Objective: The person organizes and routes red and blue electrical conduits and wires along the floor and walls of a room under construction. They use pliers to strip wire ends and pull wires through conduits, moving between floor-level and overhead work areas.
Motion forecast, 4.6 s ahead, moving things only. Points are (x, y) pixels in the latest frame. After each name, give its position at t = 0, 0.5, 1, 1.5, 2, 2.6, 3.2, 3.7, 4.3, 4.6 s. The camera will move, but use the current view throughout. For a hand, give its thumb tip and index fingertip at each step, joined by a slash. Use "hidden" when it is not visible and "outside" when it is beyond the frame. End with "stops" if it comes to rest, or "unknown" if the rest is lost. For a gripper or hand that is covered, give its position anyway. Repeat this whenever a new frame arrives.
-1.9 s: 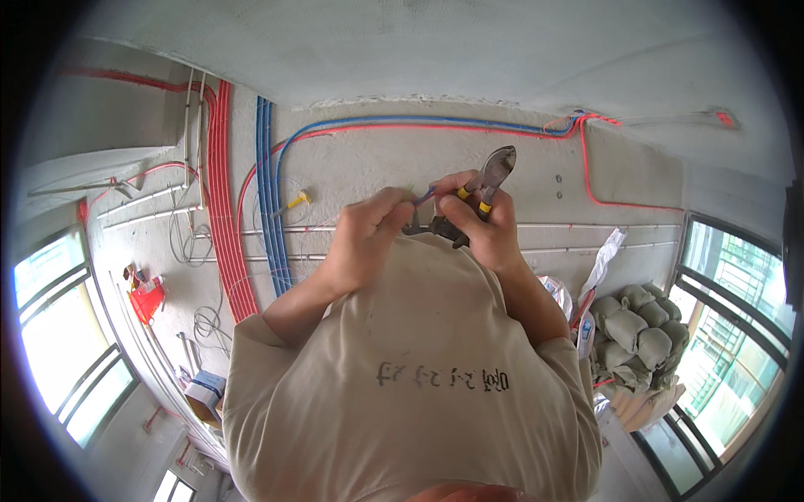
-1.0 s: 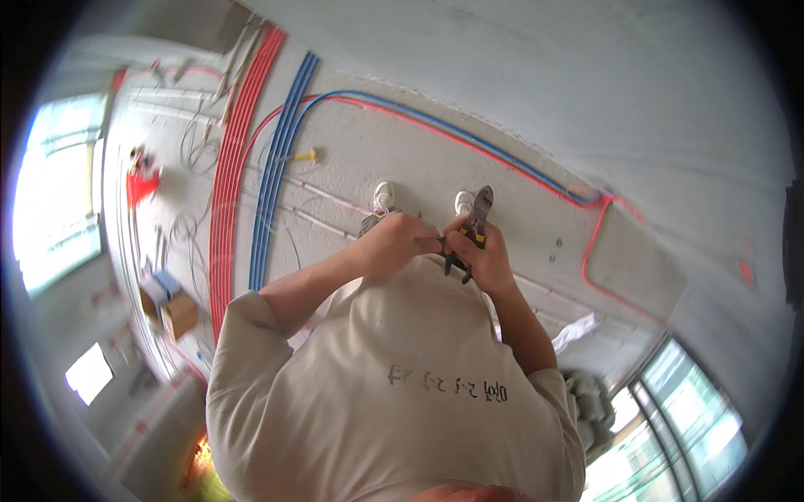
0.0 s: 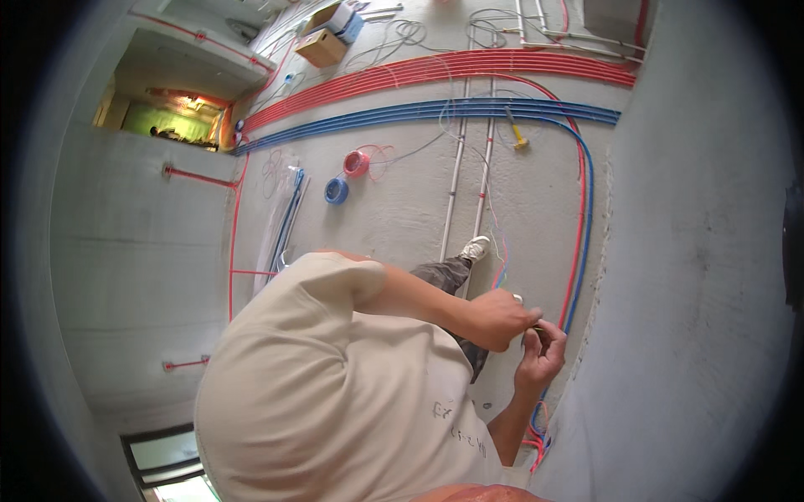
yellow and black pliers: (525, 342) (531, 324) (531, 324) (531, 324) hidden hidden hidden hidden hidden hidden
bundle of thin multicolored wires: (502, 274) (569, 287) (570, 323) (529, 251) hidden hidden hidden hidden hidden hidden
left hand: (506, 337)/(522, 321) (513, 293)/(546, 263) (357, 252)/(357, 244) (336, 281)/(335, 281) (320, 232)/(322, 234) (309, 205)/(312, 210) (275, 162)/(278, 164) (249, 157)/(251, 158) (245, 138)/(247, 140) (222, 137)/(224, 139)
right hand: (529, 330)/(541, 321) (577, 346)/(577, 352) (573, 365)/(572, 366) (519, 317)/(519, 314) (209, 87)/(197, 96) (194, 58)/(190, 57) (181, 76)/(179, 74) unknown

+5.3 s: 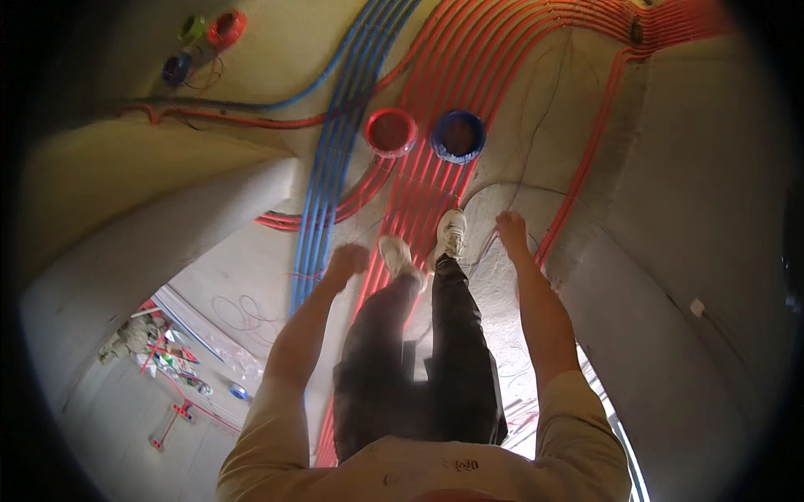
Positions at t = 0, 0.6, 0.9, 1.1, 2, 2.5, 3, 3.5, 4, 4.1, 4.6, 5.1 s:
red wire coil with white label: (391, 132) (394, 131) (385, 205) (366, 322) (422, 468) (400, 475) (349, 470) (301, 480) (275, 457) (276, 447) (288, 420) (280, 422)
dark blue wire coil: (457, 136) (459, 136) (468, 172) (473, 220) (342, 359) (220, 382) (220, 411) (232, 439) (253, 441) (258, 436) (278, 412) (268, 411)
left hand: (364, 255)/(366, 255) (392, 145)/(391, 147) (373, 222)/(381, 221) (364, 342)/(361, 337) (429, 469)/(431, 474) (410, 479)/(422, 483) (357, 470)/(365, 474) (307, 479)/(307, 481) (283, 459)/(280, 459) (282, 450)/(279, 450) (287, 419)/(284, 417) (267, 408)/(270, 407)
right hand: (496, 216)/(498, 217) (477, 143)/(478, 141) (484, 175)/(493, 162) (494, 213)/(497, 192) (350, 331)/(332, 309) (214, 367)/(205, 364) (210, 401)/(206, 401) (225, 430)/(223, 430) (251, 432)/(249, 432) (257, 428)/(255, 427) (279, 407)/(276, 405) (241, 383)/(231, 374)

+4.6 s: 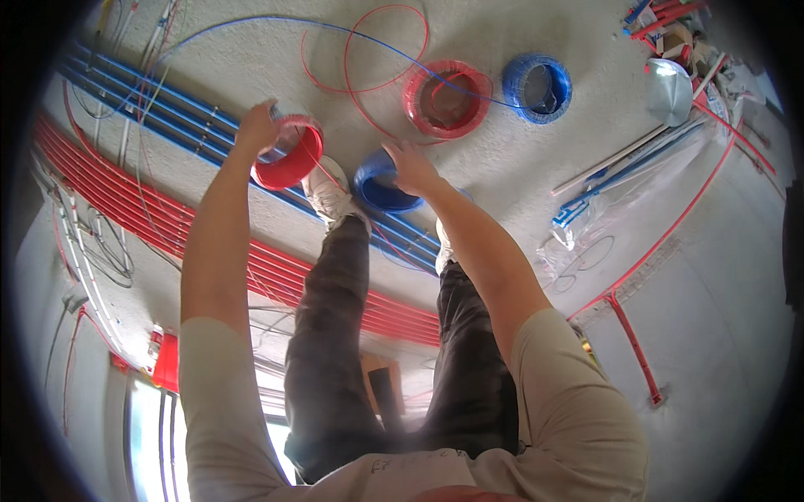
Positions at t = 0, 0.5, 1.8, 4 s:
red wire coil with white label: (286, 152) (273, 130) stops
dark blue wire coil: (388, 181) (400, 165) stops
red wire coil in clear wrap: (446, 99) (446, 99) (553, 103) (572, 50)
blue wire coil in clear wrap: (536, 88) (536, 88) (619, 134) (620, 136)
left hand: (275, 129)/(267, 100) (383, 100)/(357, 86) (520, 92)/(515, 84) (537, 187)/(536, 185)
right hand: (395, 174)/(389, 147) (531, 107)/(565, 114) (616, 146)/(625, 152) (708, 264)/(709, 262)

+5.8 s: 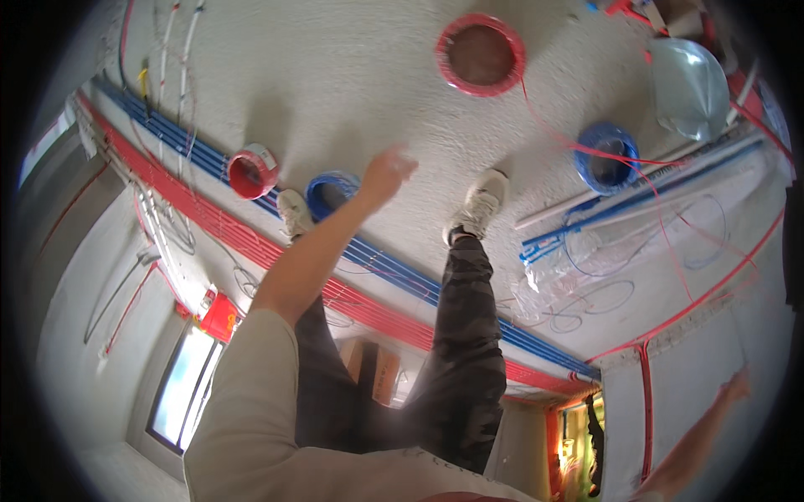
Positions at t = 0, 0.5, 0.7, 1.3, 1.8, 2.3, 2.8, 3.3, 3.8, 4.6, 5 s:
pair of red and blue wires: hidden hidden hidden (256, 280) (304, 471) outside outside outside outside outside outside
left hand: (424, 156)/(415, 146) (282, 211)/(279, 212) (299, 195)/(303, 190) (247, 284)/(243, 264) (215, 415)/(215, 412) unknown
right hand: (754, 368)/(751, 368) (391, 198)/(408, 176) (363, 208)/(374, 203) (270, 296)/(272, 287) outside outside outside outside outside outside outside

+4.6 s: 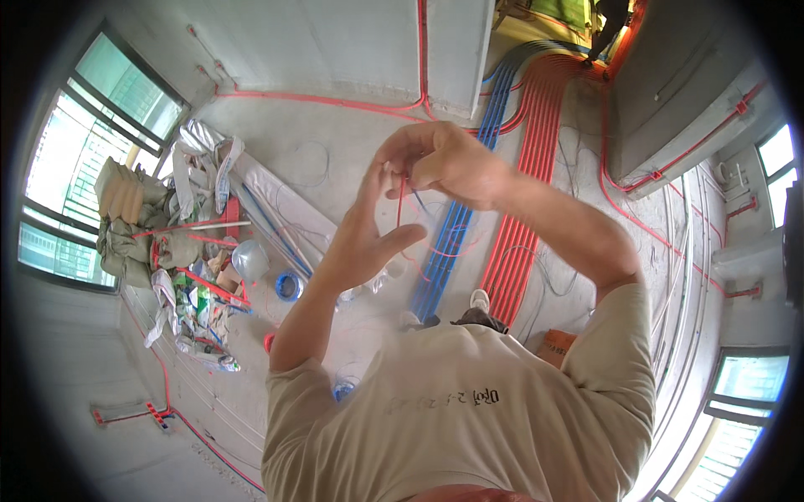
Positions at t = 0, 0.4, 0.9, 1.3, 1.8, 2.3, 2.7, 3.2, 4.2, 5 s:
pair of red and blue wires: (407, 191) (482, 150) (398, 75) outside (449, 65) (413, 142) (403, 174) (415, 215) (545, 242) (421, 150)
left hand: (405, 228)/(377, 164) (476, 158)/(474, 151) (168, 115)/(169, 115) (377, 7)/(342, 21) (457, 87)/(422, 86) (218, 188)/(202, 204) (141, 229)/(133, 248) (61, 300)/(63, 306) (95, 368)/(100, 378) (387, 201)/(395, 207)
right hand: (419, 181)/(386, 159) (475, 123)/(470, 91) (519, 111)/(519, 109) (479, 74)/(444, 26) (472, 63)/(460, 56) (525, 138)/(528, 132) (517, 164)/(518, 157) (556, 195)/(557, 190) (632, 170)/(629, 166) (488, 107)/(472, 109)

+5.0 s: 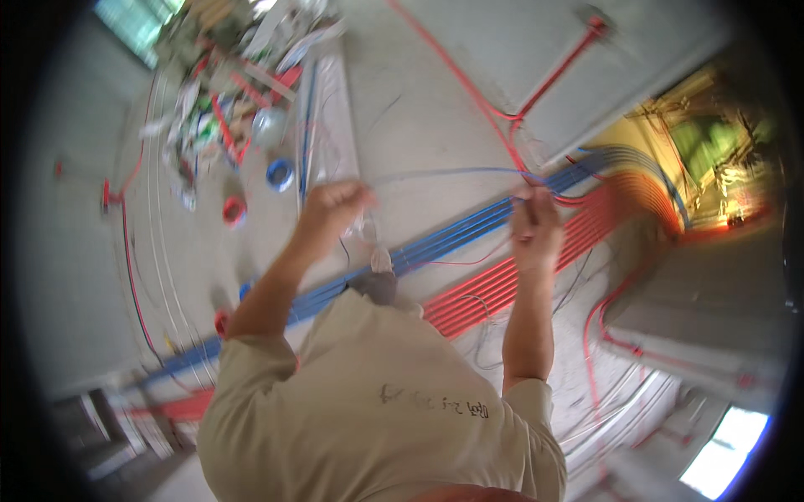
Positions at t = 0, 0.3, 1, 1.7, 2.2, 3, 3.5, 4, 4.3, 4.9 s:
pair of red and blue wires: (440, 173) (324, 7) (427, 73) (571, 172) (604, 158) (473, 176) (482, 178) (555, 204) (561, 205) (531, 179)
left hand: (365, 193)/(370, 203) (216, 99)/(230, 91) (437, 145)/(427, 145) (681, 401)/(675, 409) (767, 269)/(767, 270) (499, 177)/(492, 177) (546, 190)/(546, 187) (564, 204)/(560, 203) (568, 197)/(564, 203) (549, 183)/(546, 189)
right hand: (543, 189)/(528, 176) (563, 104)/(550, 95) outside outside (327, 89)/(329, 97) (465, 166)/(474, 183) (383, 158)/(387, 175) (544, 220)/(545, 240) (554, 217)/(558, 232) (496, 167)/(493, 196)

